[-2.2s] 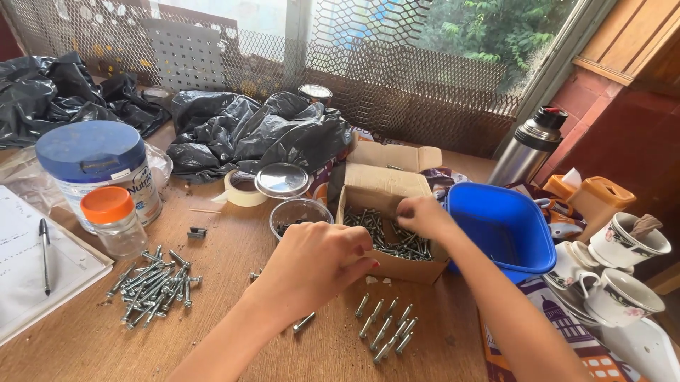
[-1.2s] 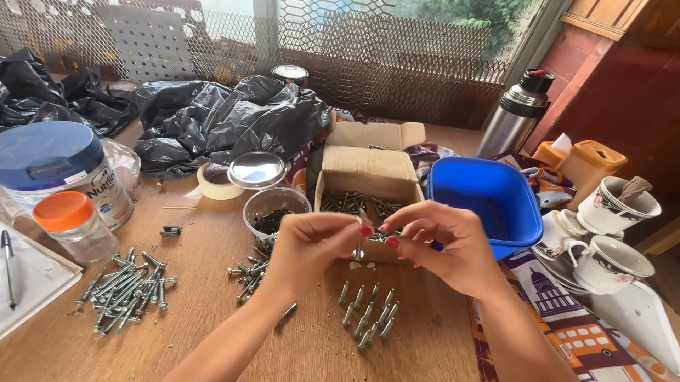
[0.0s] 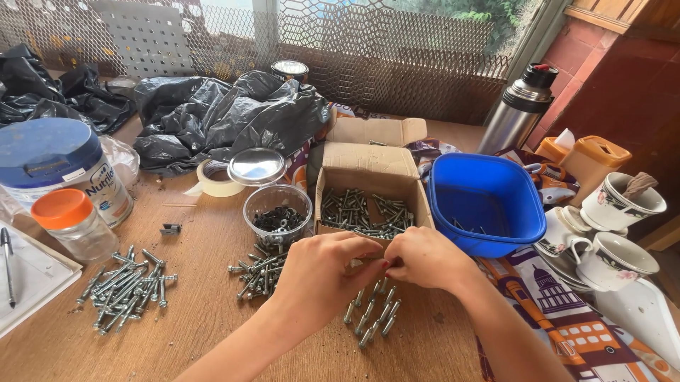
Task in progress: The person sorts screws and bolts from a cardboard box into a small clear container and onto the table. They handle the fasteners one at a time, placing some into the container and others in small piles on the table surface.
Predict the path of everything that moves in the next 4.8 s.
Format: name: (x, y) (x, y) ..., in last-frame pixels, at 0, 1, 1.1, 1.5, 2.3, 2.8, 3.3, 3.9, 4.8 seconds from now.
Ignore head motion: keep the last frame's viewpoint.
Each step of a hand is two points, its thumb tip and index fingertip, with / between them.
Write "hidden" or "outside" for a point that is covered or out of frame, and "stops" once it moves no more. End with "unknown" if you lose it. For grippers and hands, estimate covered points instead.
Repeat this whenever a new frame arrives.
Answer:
silver hex bolt: hidden hidden hidden (371, 192) (377, 226) (243, 245) (137, 276) hidden hidden
left hand: (383, 263)/(382, 256) (360, 246)/(358, 241) (361, 246)/(357, 241) (355, 238)/(352, 228) (359, 245)/(364, 237) (235, 232)/(246, 224) (139, 268)/(141, 264) (160, 221)/(157, 209) (319, 188)/(322, 176)
right hand: (391, 270)/(400, 272) (394, 199)/(393, 200) (394, 202)/(395, 200) (377, 181)/(374, 179) (398, 224)/(384, 208) (385, 236)/(366, 224) (378, 231)/(361, 221) (389, 181)/(376, 171) (372, 191)/(366, 187)

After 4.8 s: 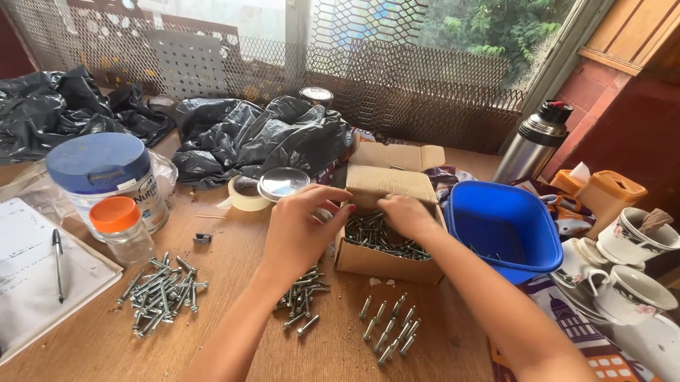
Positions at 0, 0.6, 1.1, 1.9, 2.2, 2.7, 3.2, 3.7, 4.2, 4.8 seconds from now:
silver hex bolt: hidden (374, 218) (305, 232) hidden hidden hidden hidden hidden hidden hidden
silver hex bolt: hidden hidden hidden hidden hidden hidden (364, 216) (374, 246) (372, 249) (197, 255)
left hand: (348, 209)/(351, 198) (367, 220)/(367, 206) (304, 218)/(305, 204) (151, 278)/(141, 292) (281, 215)/(280, 212) (339, 214)/(339, 212) (330, 217)/(333, 213) (357, 239)/(363, 228) (372, 236)/(374, 226) (198, 251)/(198, 252)
right hand: (389, 214)/(383, 210) (387, 234)/(382, 223) (404, 229)/(393, 223) (408, 226)/(397, 222) (383, 206)/(379, 199) (362, 220)/(356, 218) (365, 210)/(360, 202) (377, 254)/(374, 215) (387, 247)/(387, 202) (400, 242)/(393, 207)

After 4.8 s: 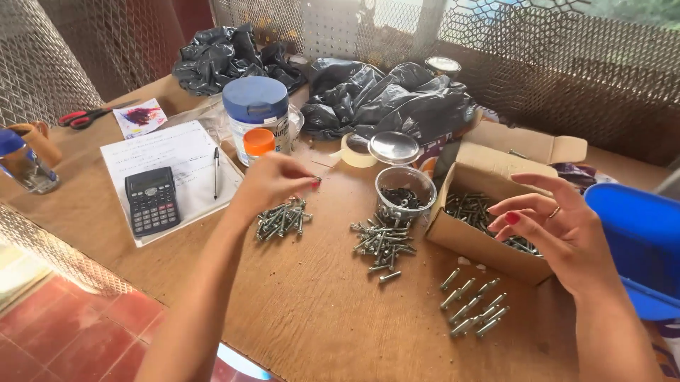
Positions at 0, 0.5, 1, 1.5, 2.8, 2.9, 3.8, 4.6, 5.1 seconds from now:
left hand: (318, 183)/(317, 185) (282, 211)/(278, 210) (337, 196)/(333, 196) (483, 212)/(489, 209) (509, 196)/(505, 190) (501, 198)/(500, 192) (387, 237)/(384, 233) (394, 226)/(386, 229) (396, 224)/(391, 224)
right hand: (512, 219)/(512, 183) (508, 223)/(506, 190) (532, 216)/(530, 186) (603, 204)/(606, 176) (628, 209)/(627, 183) (609, 209)/(606, 183) (538, 203)/(538, 201) (504, 214)/(513, 214) (516, 203)/(519, 193)

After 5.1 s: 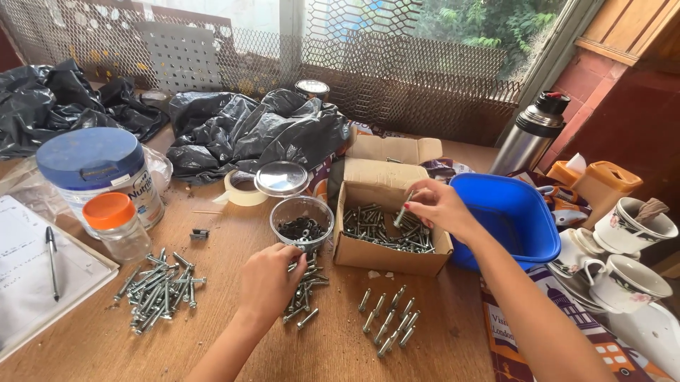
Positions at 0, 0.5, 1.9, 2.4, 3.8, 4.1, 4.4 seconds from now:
silver hex bolt: (402, 213) (420, 292) (411, 321) stops
left hand: (305, 256)/(300, 257) (308, 259)/(304, 257) (311, 260)/(304, 259) (311, 260)/(305, 261) (337, 270)/(339, 262) (331, 270)/(333, 256) (296, 271)/(302, 261)
right hand: (406, 206)/(405, 196) (424, 293)/(425, 286) (431, 286)/(426, 271) (422, 226)/(415, 228) (341, 260)/(338, 253) (351, 248)/(344, 236) (376, 224)/(370, 210)

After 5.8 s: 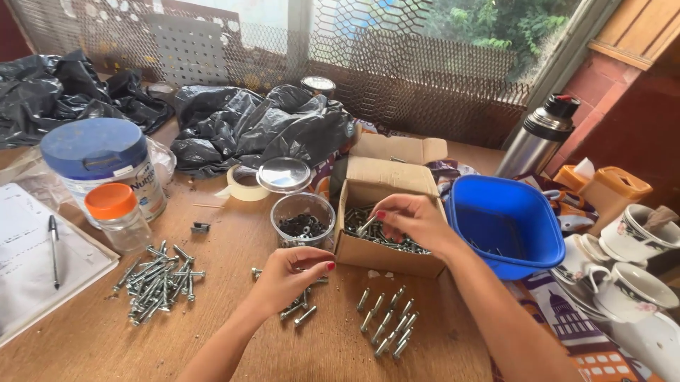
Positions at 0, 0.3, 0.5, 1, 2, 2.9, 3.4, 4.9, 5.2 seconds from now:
short silver bolt: (367, 224) (338, 268) (332, 277) hidden hidden hidden hidden hidden hidden
silver hex bolt: hidden hidden hidden hidden hidden (369, 195) (396, 187) (410, 296) (408, 299)
left hand: (333, 267)/(338, 260) (332, 263)/(337, 262) (333, 276)/(334, 267) (294, 271)/(293, 269) (312, 262)/(304, 269) (311, 261)/(306, 265) (314, 268)/(309, 269) (322, 273)/(315, 275) (322, 273)/(317, 273)
right hand: (378, 217)/(373, 217) (349, 253)/(343, 253) (342, 261)/(336, 261) (375, 238)/(367, 231) (360, 210)/(359, 207) (373, 201)/(372, 204) (395, 197)/(389, 200) (408, 302)/(402, 292) (406, 304)/(402, 298)

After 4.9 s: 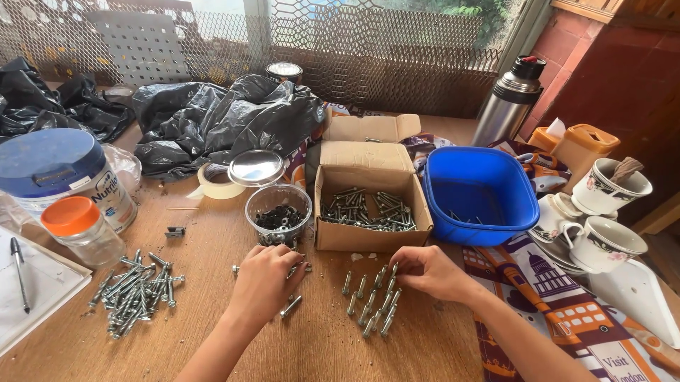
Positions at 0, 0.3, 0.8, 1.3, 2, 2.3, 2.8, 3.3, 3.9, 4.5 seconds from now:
silver hex bolt: hidden hidden hidden hidden (377, 205) (411, 228) (400, 285) stops
right hand: (393, 282)/(387, 273) (392, 284)/(387, 278) (412, 234)/(401, 230) (395, 207)/(388, 209) (388, 207)/(375, 205) (413, 231)/(409, 229) (408, 278)/(404, 281) (408, 283)/(397, 286) (391, 203)/(386, 199) (398, 210)/(386, 213)

